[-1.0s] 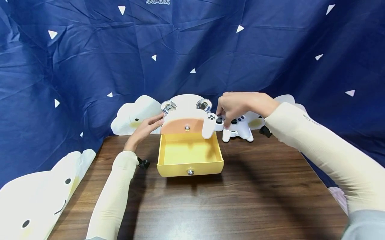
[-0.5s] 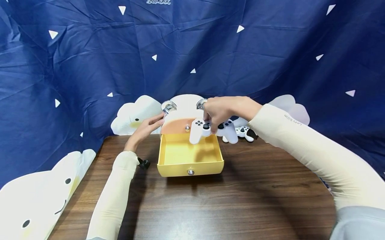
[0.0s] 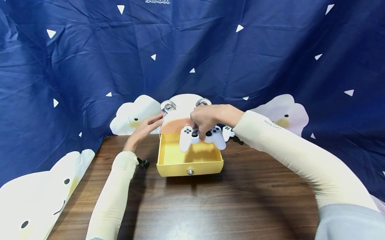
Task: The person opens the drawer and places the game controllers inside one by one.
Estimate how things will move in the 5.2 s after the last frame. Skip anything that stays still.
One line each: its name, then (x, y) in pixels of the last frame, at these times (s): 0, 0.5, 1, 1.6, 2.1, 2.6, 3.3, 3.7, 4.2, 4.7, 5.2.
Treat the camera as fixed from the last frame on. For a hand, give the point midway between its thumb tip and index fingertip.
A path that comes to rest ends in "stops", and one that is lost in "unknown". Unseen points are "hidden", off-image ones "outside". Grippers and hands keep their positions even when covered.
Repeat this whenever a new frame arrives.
white game controller: (203, 135) (197, 142) (193, 148) (192, 151) stops
right hand: (207, 137) (201, 144) (197, 148) (195, 152) (195, 152) (196, 151) (203, 141) (209, 140) (216, 144) (216, 153) (207, 167)

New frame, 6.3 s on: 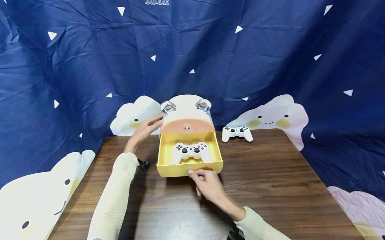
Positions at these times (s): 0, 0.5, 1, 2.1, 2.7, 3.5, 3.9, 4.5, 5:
yellow drawer: (189, 160) (189, 160) (187, 156) (188, 143) (187, 140) stops
right hand: (193, 174) (192, 174) (190, 169) (193, 150) (193, 145) (192, 145) (195, 153) (191, 154) (192, 155)

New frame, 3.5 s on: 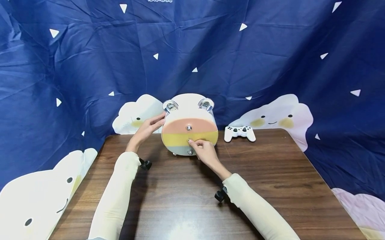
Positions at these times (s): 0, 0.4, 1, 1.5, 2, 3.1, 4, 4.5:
pale green drawer: (188, 151) (188, 151) (189, 150) (189, 150) (190, 153) (191, 162) (192, 166) (191, 167)
right hand: (194, 144) (197, 153) (194, 154) (194, 154) (194, 159) (194, 177) (195, 186) (194, 186)

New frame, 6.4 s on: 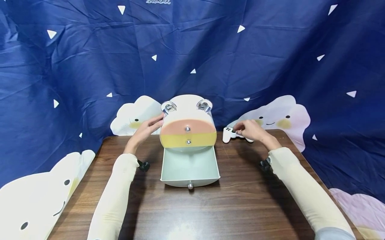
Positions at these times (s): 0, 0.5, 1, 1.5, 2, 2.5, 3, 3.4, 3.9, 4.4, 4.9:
white game controller: (238, 133) (238, 133) (237, 132) (237, 133) (238, 136) (238, 139) (237, 139) (239, 140) stops
right hand: (240, 130) (241, 125) (241, 127) (241, 132) (243, 138) (240, 139) stops

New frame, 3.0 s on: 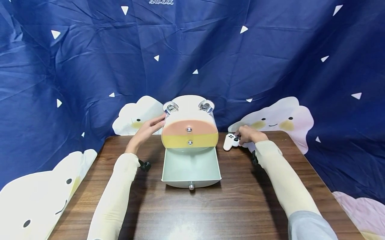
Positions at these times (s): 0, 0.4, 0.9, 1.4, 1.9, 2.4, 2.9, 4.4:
white game controller: (239, 141) (241, 141) (243, 140) (245, 141) (244, 142) (237, 143) (231, 144) (203, 150)
right hand: (243, 141) (243, 141) (245, 141) (246, 141) (244, 142) (238, 144) (230, 144) (207, 151)

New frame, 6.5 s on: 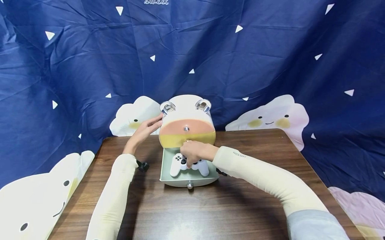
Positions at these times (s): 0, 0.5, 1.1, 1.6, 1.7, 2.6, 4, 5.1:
right hand: (193, 164) (193, 162) (194, 155) (196, 152) (198, 152) (199, 177) (193, 189) (193, 185)

